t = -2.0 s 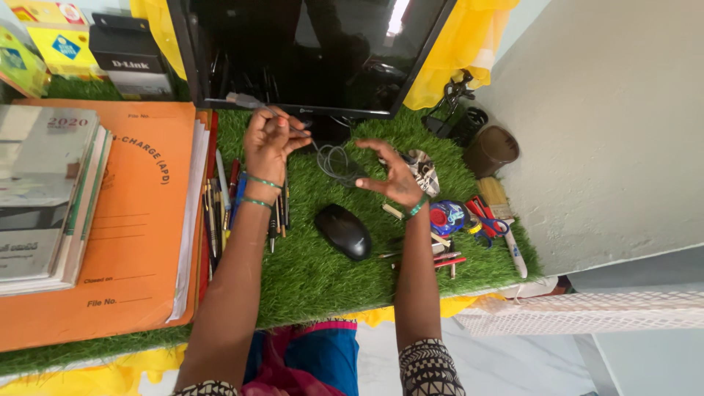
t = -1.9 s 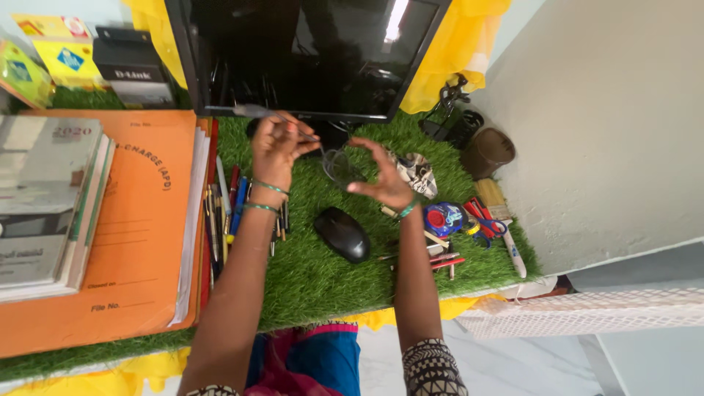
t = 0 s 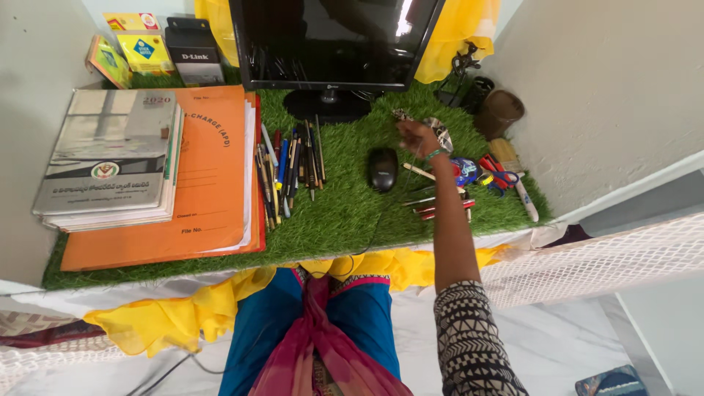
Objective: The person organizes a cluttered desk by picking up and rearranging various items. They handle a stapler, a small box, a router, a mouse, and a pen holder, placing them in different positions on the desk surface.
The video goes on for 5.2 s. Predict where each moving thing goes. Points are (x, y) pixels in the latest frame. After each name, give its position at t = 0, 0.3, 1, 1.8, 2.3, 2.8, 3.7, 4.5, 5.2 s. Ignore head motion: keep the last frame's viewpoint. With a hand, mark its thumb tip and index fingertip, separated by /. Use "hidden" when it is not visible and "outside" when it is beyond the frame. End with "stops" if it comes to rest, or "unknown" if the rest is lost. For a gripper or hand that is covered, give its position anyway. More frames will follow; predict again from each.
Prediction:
grey mouse cable: (359, 253) (360, 259) (358, 253) (356, 245) (357, 257) (323, 243) (363, 267) (342, 237) (343, 251)
left hand: (123, 283)/(113, 271) (318, 250)/(318, 241) (349, 257)/(350, 248) (339, 253)/(357, 226) (354, 268)/(360, 272) (309, 235)/(326, 234) (354, 277)/(365, 276) (344, 246)/(349, 229) (341, 253)/(357, 233)
right hand: (407, 126)/(398, 119) (434, 136)/(433, 136) (365, 257)/(362, 252) (349, 263)/(348, 255) (357, 258)/(362, 240) (356, 270)/(354, 260) (379, 266)/(383, 256) (349, 287)/(344, 275) (355, 262)/(347, 253)

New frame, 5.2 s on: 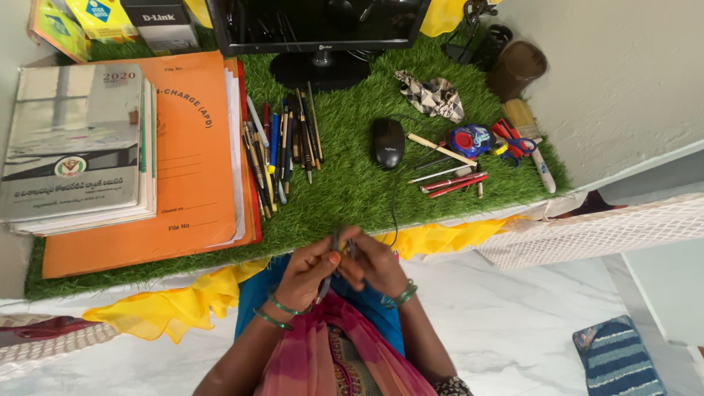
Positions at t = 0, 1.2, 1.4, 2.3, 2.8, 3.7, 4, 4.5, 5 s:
grey mouse cable: (339, 249) (277, 221) (276, 220) (270, 225) (326, 276) (332, 257) (311, 204) (352, 160) (413, 118)
left hand: (335, 257)/(353, 231) (292, 234)/(282, 195) (290, 241)/(289, 212) (282, 243)/(282, 208) (317, 289)/(340, 280) (331, 271)/(343, 268) (294, 219)/(321, 204) (364, 185)/(365, 148) (408, 119)/(410, 129)
right hand: (352, 255)/(344, 246) (307, 281)/(299, 260) (328, 268)/(322, 257) (302, 286)/(303, 275) (338, 261)/(341, 250) (347, 242)/(351, 235) (342, 214)/(337, 202) (367, 207)/(367, 200) (423, 116)/(424, 107)

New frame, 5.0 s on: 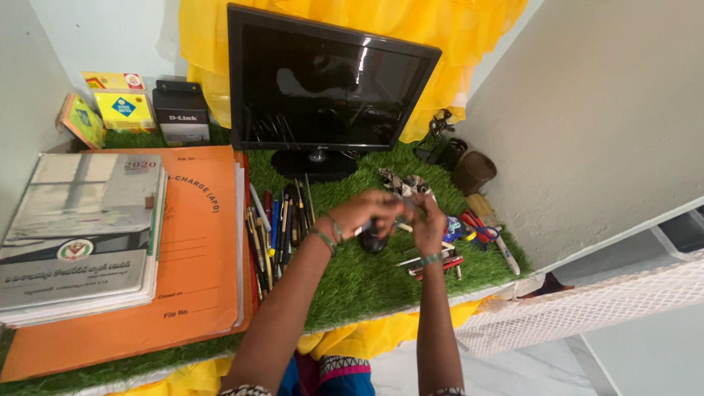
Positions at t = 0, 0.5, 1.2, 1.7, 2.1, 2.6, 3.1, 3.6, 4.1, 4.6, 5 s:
black computer mouse: (373, 236) (359, 227) (360, 207) (362, 222) (371, 222) (378, 240) (375, 233) (374, 222) (374, 207) (377, 193) (374, 200)
grey mouse cable: (400, 206) (339, 146) (365, 178) (358, 195) (377, 180) (366, 203) (367, 198) (390, 179) (401, 177) (399, 181) (386, 188)
left hand: (399, 207)/(400, 215) (353, 147)/(349, 133) (373, 187)/(357, 192) (367, 172)/(365, 190) (375, 180)/(375, 169) (362, 167)/(350, 160) (375, 177)/(365, 153) (385, 197)/(372, 173) (379, 216)/(374, 197) (378, 212)/(379, 189) (370, 219)/(377, 195)
right hand: (407, 204)/(408, 197) (365, 194)/(361, 188) (372, 185)/(371, 176) (374, 188)/(369, 178) (394, 177)/(388, 177) (369, 190)/(362, 187) (371, 184)/(366, 184) (401, 176)/(396, 175) (415, 176)/(411, 174) (415, 180)/(412, 178) (398, 184)/(392, 184)

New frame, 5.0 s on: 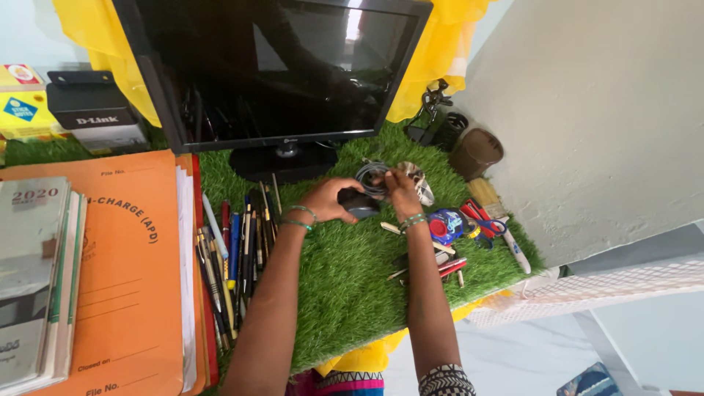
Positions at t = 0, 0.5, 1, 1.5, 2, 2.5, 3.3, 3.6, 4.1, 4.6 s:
black computer mouse: (359, 202) (380, 196) (383, 193) (385, 159) (383, 144) (386, 158) (373, 161) stops
grey mouse cable: (374, 178) (410, 166) (381, 144) (376, 138) hidden hidden hidden hidden hidden hidden
left hand: (355, 225)/(363, 194) (377, 220)/(376, 179) (379, 222)/(378, 180) (372, 204)/(381, 178) (371, 199)/(378, 173) (347, 192)/(342, 163) (346, 192)/(342, 166) (344, 183)/(339, 163) stops
right hand: (389, 173)/(381, 172) (416, 170)/(419, 169) (390, 140)/(390, 140) (379, 130)/(378, 125) (380, 127)/(385, 123) (370, 176)/(375, 153) (376, 137)/(385, 124) (362, 142)/(369, 132) (363, 144)/(365, 135) (364, 147)/(367, 140)

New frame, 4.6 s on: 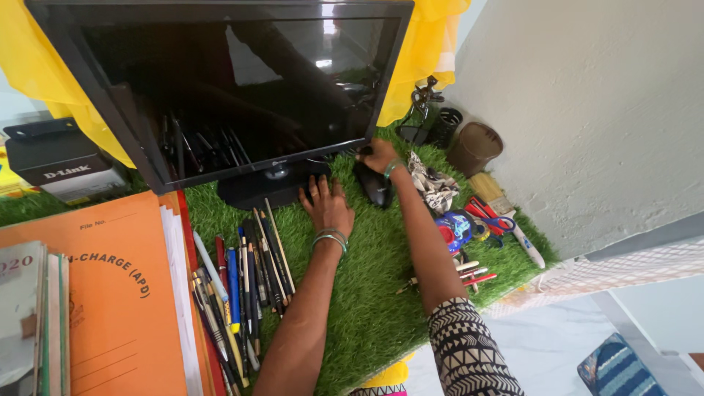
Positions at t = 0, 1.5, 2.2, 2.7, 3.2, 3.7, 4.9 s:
grey mouse cable: hidden hidden (373, 154) (374, 151) (351, 160) (349, 162) (343, 164)
left hand: (343, 199)/(335, 180) (348, 198)/(344, 185) (347, 197)/(343, 185) (348, 196)/(344, 183) (347, 198)/(344, 183) (345, 193)/(330, 172) (329, 184)/(322, 169)
right hand: (358, 157)/(361, 149) (377, 157)/(366, 143) (374, 162)/(374, 152) (385, 167)/(383, 155) (364, 173)/(361, 162) (352, 163)/(366, 149) (360, 162)/(360, 153)

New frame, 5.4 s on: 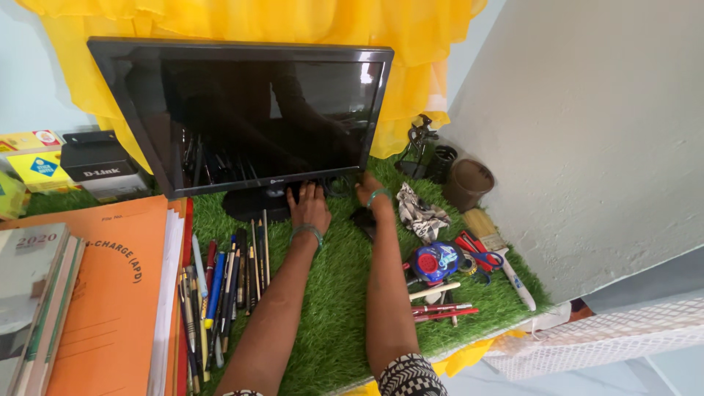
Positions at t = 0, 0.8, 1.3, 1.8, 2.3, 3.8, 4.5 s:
black and white patterned cloth: (421, 215) (421, 215) (421, 215) (421, 215) (409, 206) (313, 265) (313, 265)
blue glue bottle with red cap: (435, 262) (435, 262) (435, 262) (435, 262) (435, 262) (428, 264) (422, 194)
black pen: hidden hidden hidden hidden hidden (406, 228) (403, 170)
left hand: (321, 204)/(317, 187) (328, 202)/(331, 185) (326, 206)/(330, 183) (321, 203)/(328, 182) (325, 204)/(332, 184) (413, 229)/(416, 227) (397, 216)/(400, 194)
right hand: (356, 183)/(360, 174) (344, 219)/(368, 208) (338, 221)/(360, 205) (347, 203)/(368, 198) (403, 211)/(408, 206) (441, 288)/(411, 246) (408, 210)/(426, 174)

